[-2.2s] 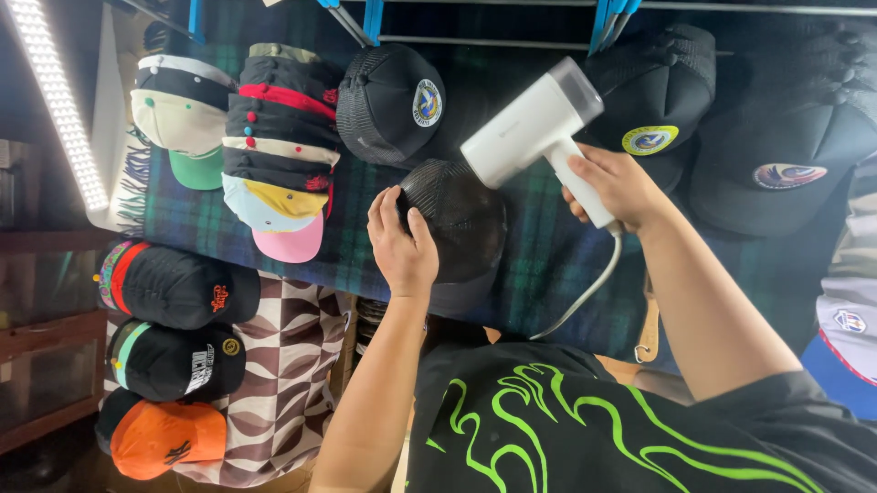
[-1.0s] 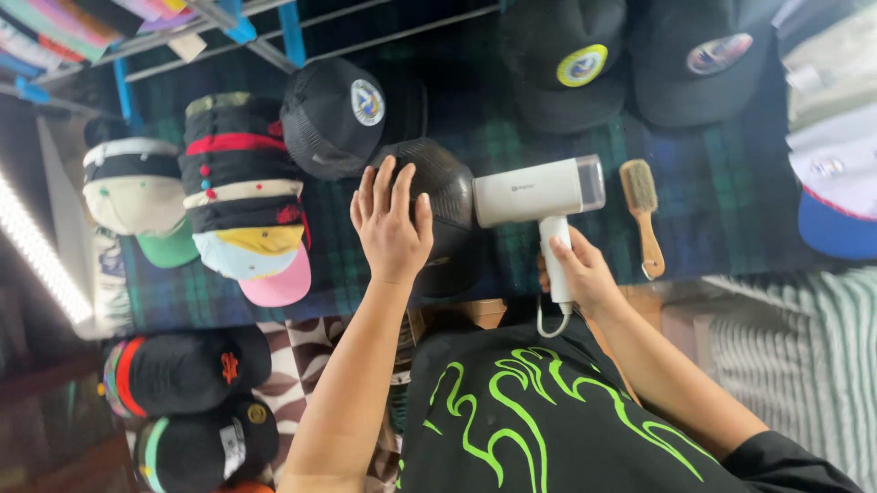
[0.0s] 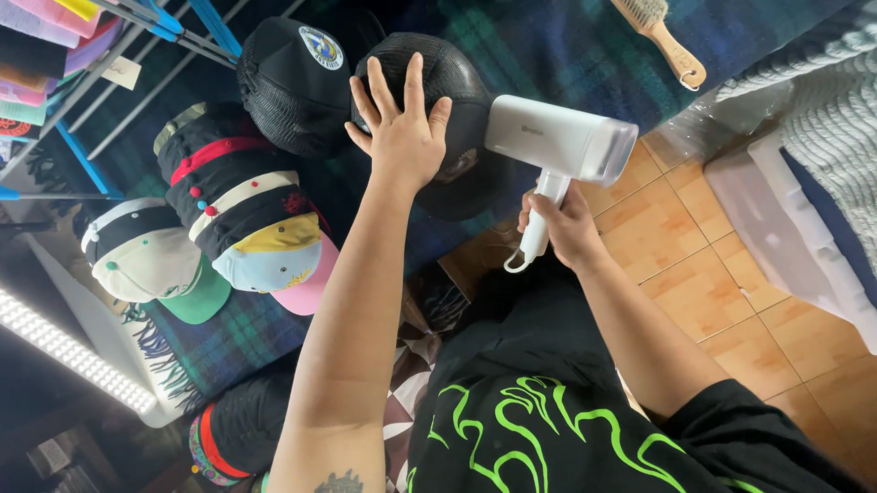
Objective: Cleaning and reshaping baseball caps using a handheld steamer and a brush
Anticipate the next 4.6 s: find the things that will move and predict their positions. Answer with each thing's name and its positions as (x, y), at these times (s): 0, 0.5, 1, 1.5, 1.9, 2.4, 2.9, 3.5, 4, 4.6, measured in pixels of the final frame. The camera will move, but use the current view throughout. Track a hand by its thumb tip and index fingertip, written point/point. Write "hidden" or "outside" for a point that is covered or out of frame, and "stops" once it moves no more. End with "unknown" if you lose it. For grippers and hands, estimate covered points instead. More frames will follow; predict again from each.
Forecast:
white handheld steamer: (559, 145) (556, 157) (553, 163) (542, 190) (460, 244) (415, 231) (511, 226) (523, 214) (565, 138) (584, 58)
right hand: (532, 197)/(539, 188) (531, 213)/(538, 206) (535, 219)/(542, 210) (536, 239)/(538, 259) (481, 287)/(486, 252) (429, 275)/(422, 247) (547, 241)/(536, 229) (532, 230)/(543, 217) (552, 185)/(554, 181) (583, 101)/(588, 100)

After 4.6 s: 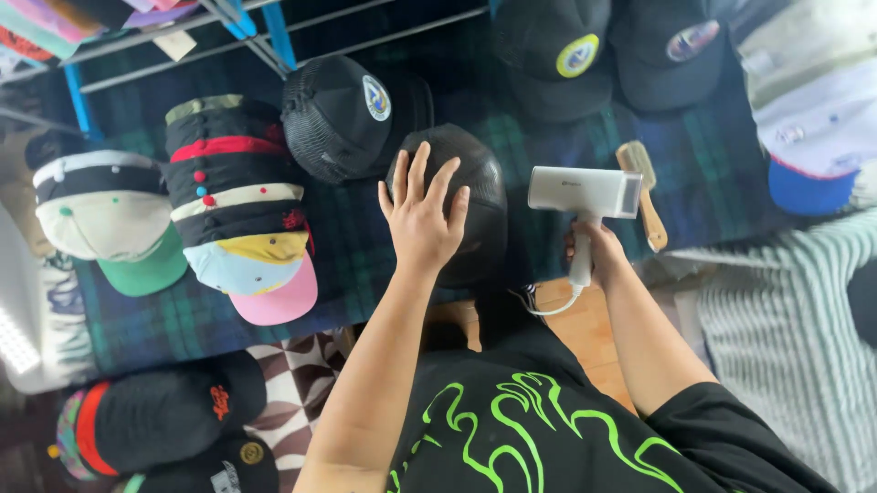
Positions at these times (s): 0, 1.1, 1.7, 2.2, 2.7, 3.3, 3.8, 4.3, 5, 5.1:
white handheld steamer: (584, 194) (587, 143) stops
black mesh cap with bronze patch: (459, 199) (460, 198) (471, 167) (537, 282) (514, 278) (659, 163) (710, 54) (681, 51) stops
left hand: (465, 191)/(457, 162) (397, 217)/(389, 204) (368, 207)/(353, 174) (481, 377)/(511, 279) (441, 239)/(454, 221) (533, 146)/(542, 130) (676, 114)/(623, 75) (662, 114)/(617, 82) (680, 103)/(623, 85) (684, 92)/(623, 79)
right hand: (572, 226)/(574, 225) (536, 212)/(524, 193) (545, 183)/(535, 172) (574, 212)/(569, 195) (609, 262)/(616, 243) (739, 191)/(741, 172) (723, 110)/(727, 110) (699, 97)/(720, 78) (695, 100)/(715, 84) (698, 105)/(728, 93)

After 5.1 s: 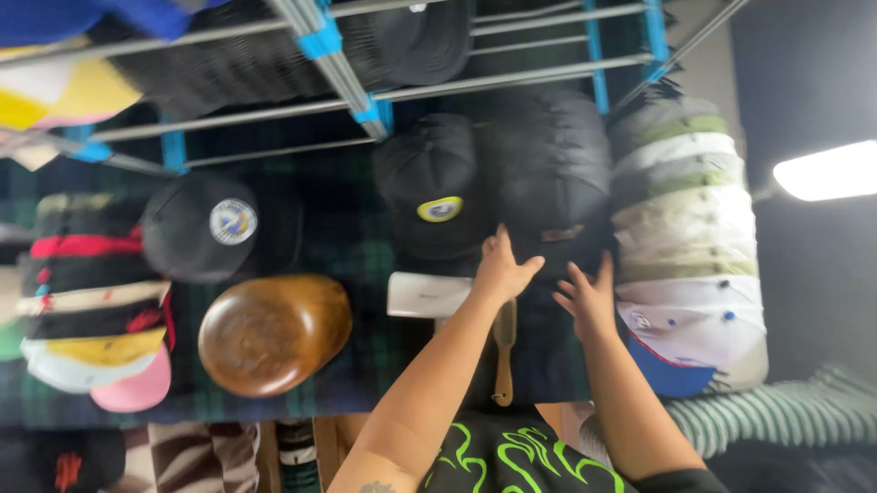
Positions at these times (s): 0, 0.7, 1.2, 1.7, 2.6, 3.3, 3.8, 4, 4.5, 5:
black mesh cap with round white-blue patch: (215, 227) (215, 227) (221, 224) (194, 343) (261, 336) (274, 346) (240, 364) (237, 362) (230, 386) (249, 358)
left hand: (544, 259)/(502, 226) (234, 287)/(221, 267) (231, 310)/(225, 293) (218, 297)/(255, 276) (216, 285)/(222, 259) (180, 316)/(208, 300) (218, 336)/(199, 323) (232, 326)/(210, 304) (239, 319)/(221, 299) (218, 317)/(218, 294)
right hand: (571, 264)/(608, 253) (322, 246)/(324, 233) (309, 209)/(319, 205) (315, 315)/(313, 289) (340, 351)/(346, 340) (342, 418)/(353, 414) (289, 331)/(282, 299) (312, 351)/(315, 316) (257, 323)/(244, 300) (284, 292)/(286, 266)

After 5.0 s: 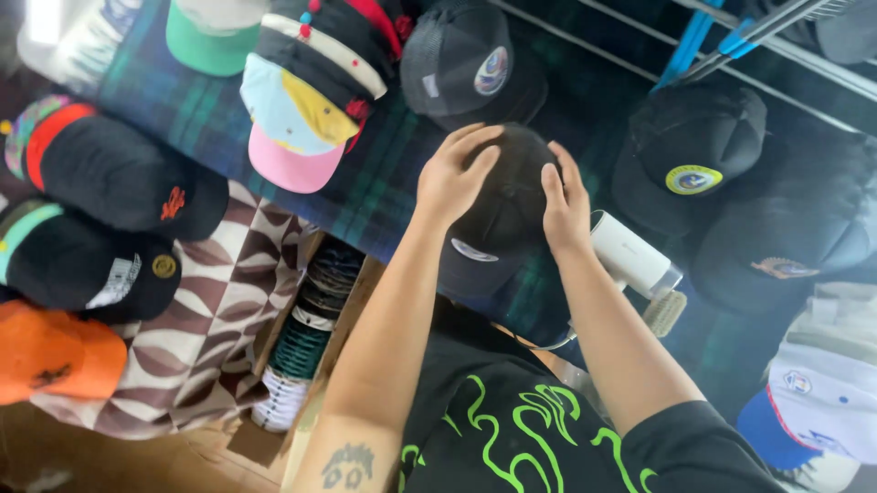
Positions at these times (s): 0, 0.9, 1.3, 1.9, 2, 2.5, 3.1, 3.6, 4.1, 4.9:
black mesh cap with round white-blue patch: (503, 205) (500, 199) (489, 207) (488, 202) (489, 204) (493, 198) (486, 211) (497, 210) stops
wooden brush: (665, 315) (665, 315) (665, 315) (673, 331) (682, 327) (418, 229) (517, 128) (571, 122) (465, 80) (574, 147)
left hand: (496, 149)/(498, 129) (461, 193)/(465, 166) (447, 245)/(417, 208) (447, 243)/(418, 202) (446, 243)/(418, 201) (435, 238)/(427, 181) (439, 240)/(429, 190) (439, 249)/(437, 221) (434, 246)/(419, 247) (429, 249)/(422, 229)
right hand: (551, 166)/(554, 144) (546, 212)/(569, 185) (621, 311)/(630, 296) (638, 354)/(690, 337) (649, 346)/(691, 329) (454, 264)/(438, 241) (563, 169)/(551, 162) (593, 159)/(608, 162) (489, 89)/(490, 111) (599, 164)/(596, 156)

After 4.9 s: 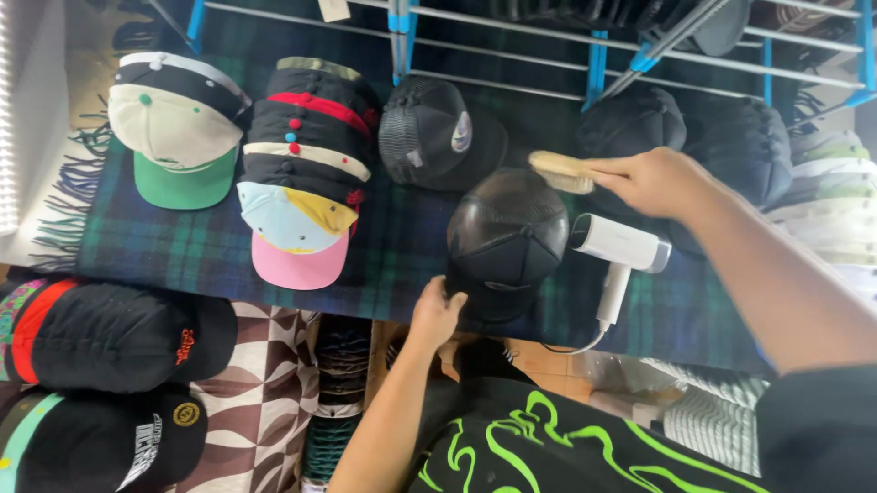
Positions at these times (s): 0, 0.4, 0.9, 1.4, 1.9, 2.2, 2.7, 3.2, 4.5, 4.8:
black mesh cap with round white-blue patch: (506, 241) (523, 239) (533, 240) stops
wooden brush: (571, 171) (597, 191) (586, 196) (591, 197) (566, 195) (611, 262) (585, 221) (593, 231) (590, 192) (566, 185)
left hand: (462, 296)/(447, 280) (496, 234)/(463, 208) (515, 206)/(492, 185) (517, 205)/(498, 180) (520, 205)/(500, 179) (521, 205)/(502, 177) (517, 210)/(497, 181) (515, 210)/(497, 182) (508, 210)/(494, 183) (508, 213)/(494, 186)
right hand: (597, 178)/(586, 172) (610, 200)/(607, 201) (586, 210)/(577, 196) (590, 220)/(580, 200) (554, 222)/(551, 204) (607, 300)/(602, 275) (588, 259)/(582, 237) (589, 270)/(590, 243) (605, 219)/(591, 199) (576, 216)/(564, 196)

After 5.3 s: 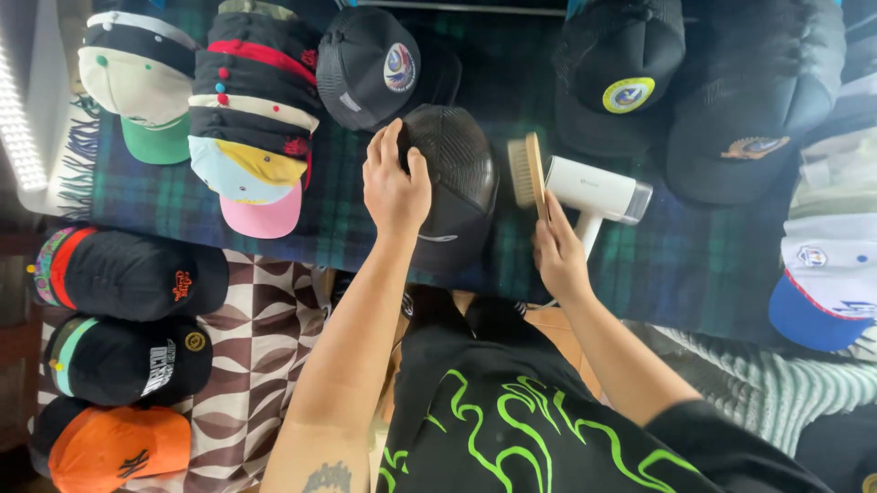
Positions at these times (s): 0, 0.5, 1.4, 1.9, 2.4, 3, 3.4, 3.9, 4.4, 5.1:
black mesh cap with round white-blue patch: (449, 183) (446, 184) (428, 184) (435, 191) (432, 191) (433, 188) (434, 190) (434, 187) (433, 189) (453, 189)
wooden brush: (532, 179) (508, 301) (473, 275) (488, 263) (515, 248) (493, 247) (469, 290) (473, 266) (352, 260) (434, 199)
left hand: (411, 152)/(398, 123) (421, 157)/(411, 123) (412, 179)/(396, 129) (443, 172)/(444, 128) (439, 170)/(442, 128) (439, 169)/(444, 128) (442, 170)/(447, 128) (441, 168)/(447, 128) (371, 118)/(401, 101) (417, 235)/(419, 234)
right hand: (544, 226)/(548, 195) (525, 334)/(524, 305) (501, 308)/(487, 289) (466, 299)/(489, 278) (496, 286)/(518, 267) (479, 283)/(497, 263) (458, 327)/(474, 305) (472, 307)/(473, 283) (375, 293)/(362, 276) (441, 236)/(447, 234)

